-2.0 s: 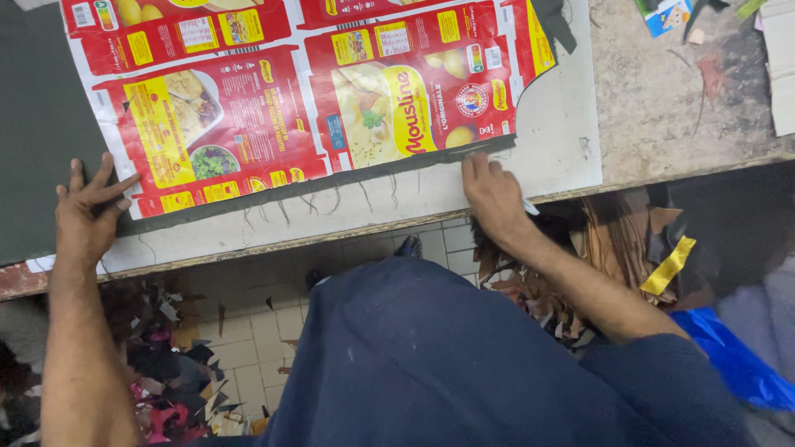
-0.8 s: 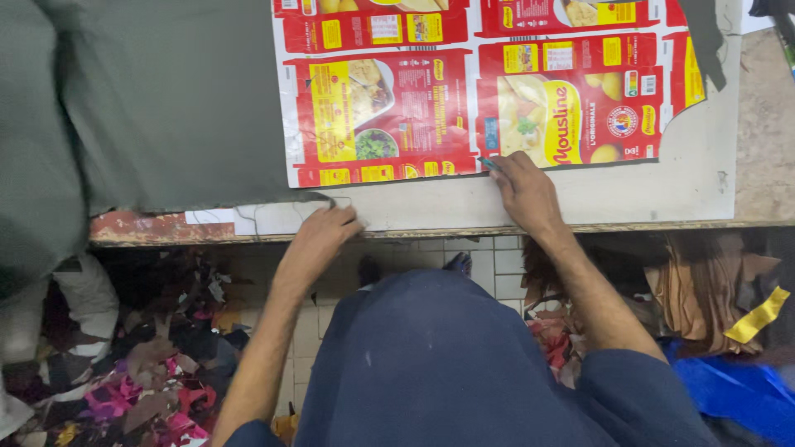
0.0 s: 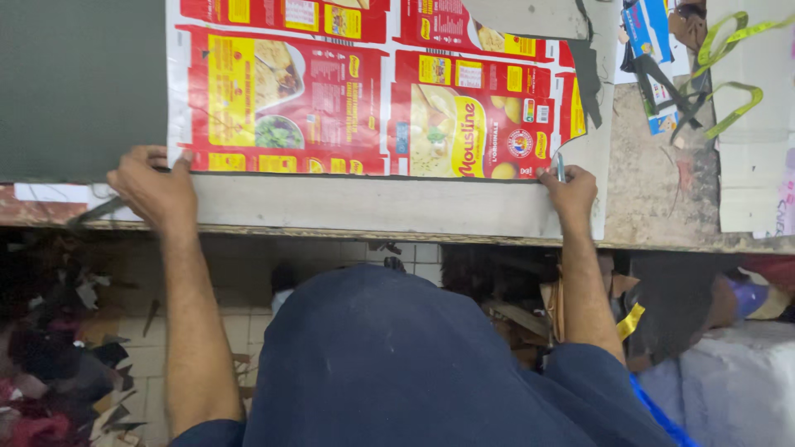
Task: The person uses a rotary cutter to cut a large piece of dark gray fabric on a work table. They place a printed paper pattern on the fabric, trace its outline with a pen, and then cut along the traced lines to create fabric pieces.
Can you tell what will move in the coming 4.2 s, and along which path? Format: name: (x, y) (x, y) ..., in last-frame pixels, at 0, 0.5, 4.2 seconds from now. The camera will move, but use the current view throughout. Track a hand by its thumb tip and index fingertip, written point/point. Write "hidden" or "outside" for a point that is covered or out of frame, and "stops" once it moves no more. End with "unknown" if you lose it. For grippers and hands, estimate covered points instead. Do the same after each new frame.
red and yellow printed paper pattern: (388, 75) (372, 100) (363, 88)
left hand: (188, 164)/(163, 158) (142, 161)/(128, 160) (248, 146)/(207, 126)
right hand: (541, 171)/(554, 178) (533, 166)/(537, 173) (589, 204)/(585, 198)

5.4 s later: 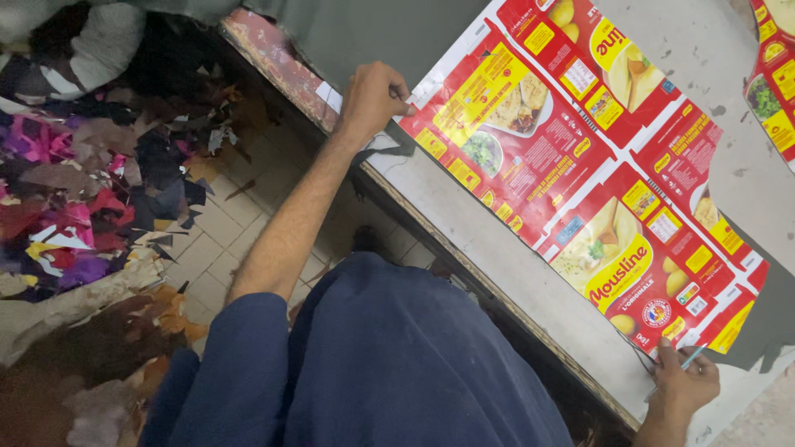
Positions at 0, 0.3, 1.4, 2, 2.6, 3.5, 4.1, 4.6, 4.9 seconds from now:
red and yellow printed paper pattern: (590, 180) (594, 179) (570, 172) (577, 196) (577, 196) (570, 233) (580, 192) (504, 54) (517, 36)
teal cutter knife: (692, 356) (692, 353) hidden (346, 243) (396, 145) (393, 253) (403, 322) (427, 341) (425, 223)
left hand: (412, 112)/(403, 97) (415, 115)/(407, 102) (403, 123)/(422, 95) (408, 98)/(414, 98) (416, 118)/(438, 100) (434, 146)/(460, 79) (539, 10)/(553, 2) (430, 106)/(467, 85) (314, 130)/(361, 72)
right hand: (663, 340)/(682, 349) (673, 343)/(693, 355) (436, 161)/(412, 144) (377, 237)/(364, 217) (388, 149)/(405, 134) (380, 255)/(401, 249) (388, 306)/(392, 295) (425, 348)/(433, 333) (402, 204)/(402, 188)

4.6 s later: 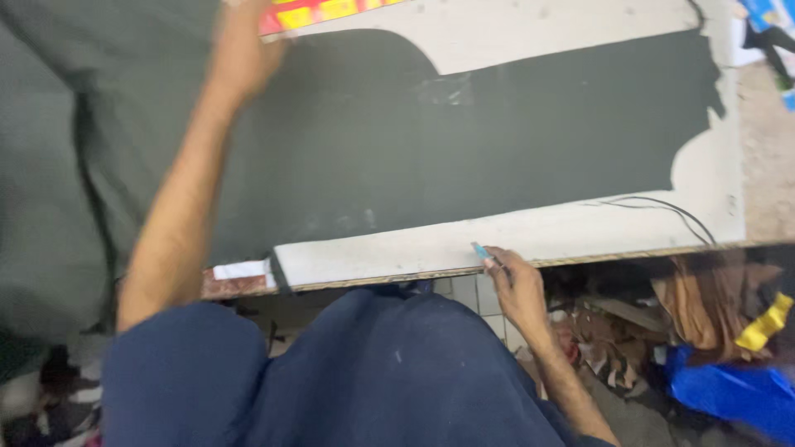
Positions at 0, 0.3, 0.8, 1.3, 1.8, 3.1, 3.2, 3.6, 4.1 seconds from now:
red and yellow printed paper pattern: (323, 12) outside stops
teal cutter knife: (484, 255) (400, 187) (337, 176) (382, 165) (612, 123) (711, 114) (710, 108) (707, 98) (733, 113)
left hand: (318, 110)/(324, 68) (268, 209)/(251, 140) (288, 204)/(263, 145) (292, 191)/(294, 157) (284, 176)/(288, 142) (611, 192)/(620, 175) (622, 206)/(636, 194) (611, 184)/(619, 164) (365, 189)/(340, 174)
right hand: (488, 260)/(483, 245) (373, 192)/(361, 183) (310, 185)/(301, 176) (356, 184)/(341, 173) (584, 141)/(568, 127) (700, 121)/(728, 107) (689, 115)/(725, 103) (680, 109)/(711, 101) (721, 111)/(734, 105)

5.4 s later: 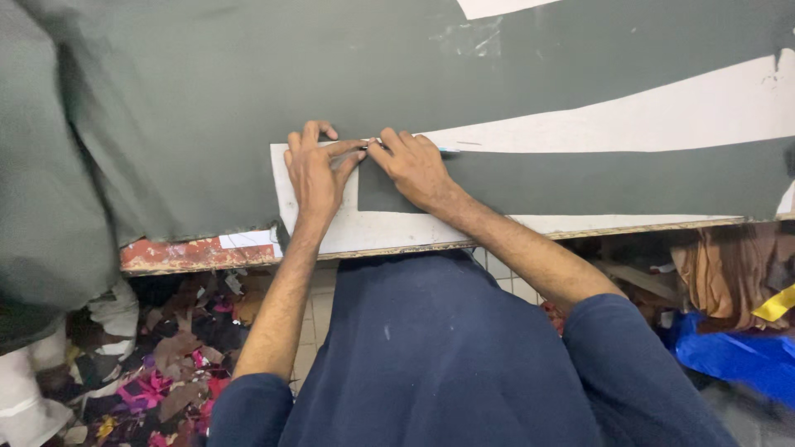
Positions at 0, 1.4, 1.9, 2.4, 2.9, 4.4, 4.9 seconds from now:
large dark gray fabric: (286, 81) (286, 81) (286, 81) (286, 81) (286, 81) (382, 80) (391, 89)
teal cutter knife: (416, 149) (793, 189) (773, 154) (679, 165) (728, 157) outside outside
long cut strip of dark gray fabric: (578, 183) (581, 171) (686, 167) (621, 165) outside hidden hidden
left hand: (363, 157)/(362, 139) (395, 177)/(379, 169) (644, 156)/(621, 125) (571, 170)/(548, 160) outside unknown
right hand: (387, 159)/(376, 145) (757, 181)/(789, 190) (790, 143)/(793, 147) (683, 165)/(694, 154) (727, 149)/(737, 138) outside outside

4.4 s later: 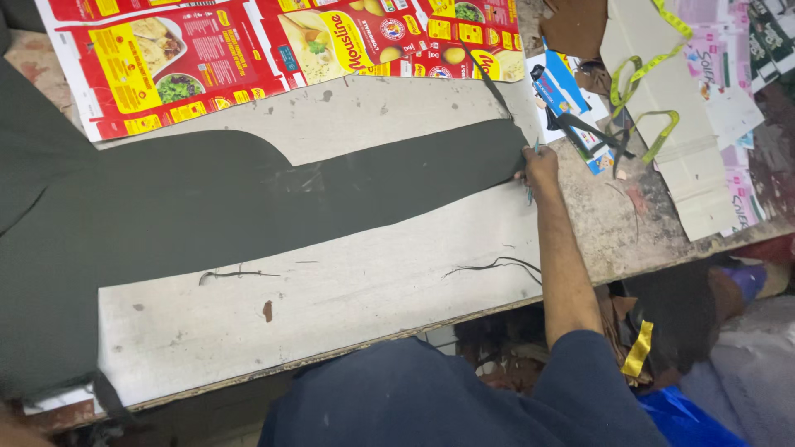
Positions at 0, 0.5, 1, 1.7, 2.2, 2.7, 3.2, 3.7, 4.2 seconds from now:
large dark gray fabric: (161, 211) (160, 219) (157, 258) (293, 205) (273, 202) stops
teal cutter knife: (534, 168) (560, 153) (541, 207) (502, 230) (532, 242) (482, 268) (498, 257) (511, 251) (534, 233)
right hand: (519, 143)/(523, 150) (536, 142)/(545, 145) (518, 208)/(522, 209) (530, 211)/(532, 198) (552, 212)/(551, 206) (513, 231)/(516, 224) (511, 222)/(517, 224) (533, 219)/(537, 219) (608, 201)/(600, 190)

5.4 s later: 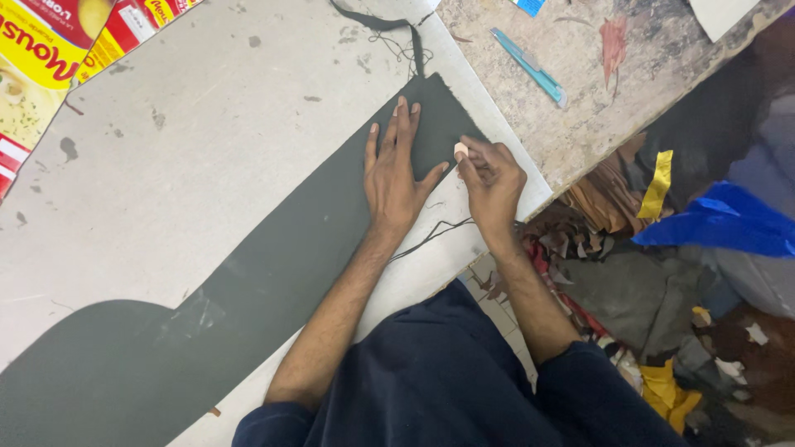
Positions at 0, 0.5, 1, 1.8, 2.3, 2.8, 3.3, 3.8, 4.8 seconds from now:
teal cutter knife: (529, 67) (529, 67) (529, 67) (529, 67) (529, 67) (529, 67) (529, 67) (537, 44) (460, 97)
small peach tailor's chalk: (461, 150) (425, 89) (395, 72) (438, 140) (439, 159) (443, 209) (525, 132) (542, 129) (576, 123)
left hand: (447, 169)/(400, 102) (447, 167)/(395, 98) (410, 132)/(387, 84) (416, 135)/(423, 110) (432, 141)/(419, 109) (425, 140)/(420, 98) (453, 189)/(439, 148) (445, 111)/(458, 91) (436, 98)/(444, 86)
right hand: (459, 155)/(463, 135) (435, 104)/(431, 82) (417, 86)/(405, 67) (445, 149)/(443, 131) (442, 170)/(446, 153) (449, 209)/(449, 192) (522, 130)/(526, 110) (565, 63)/(564, 49) (455, 117)/(451, 99)

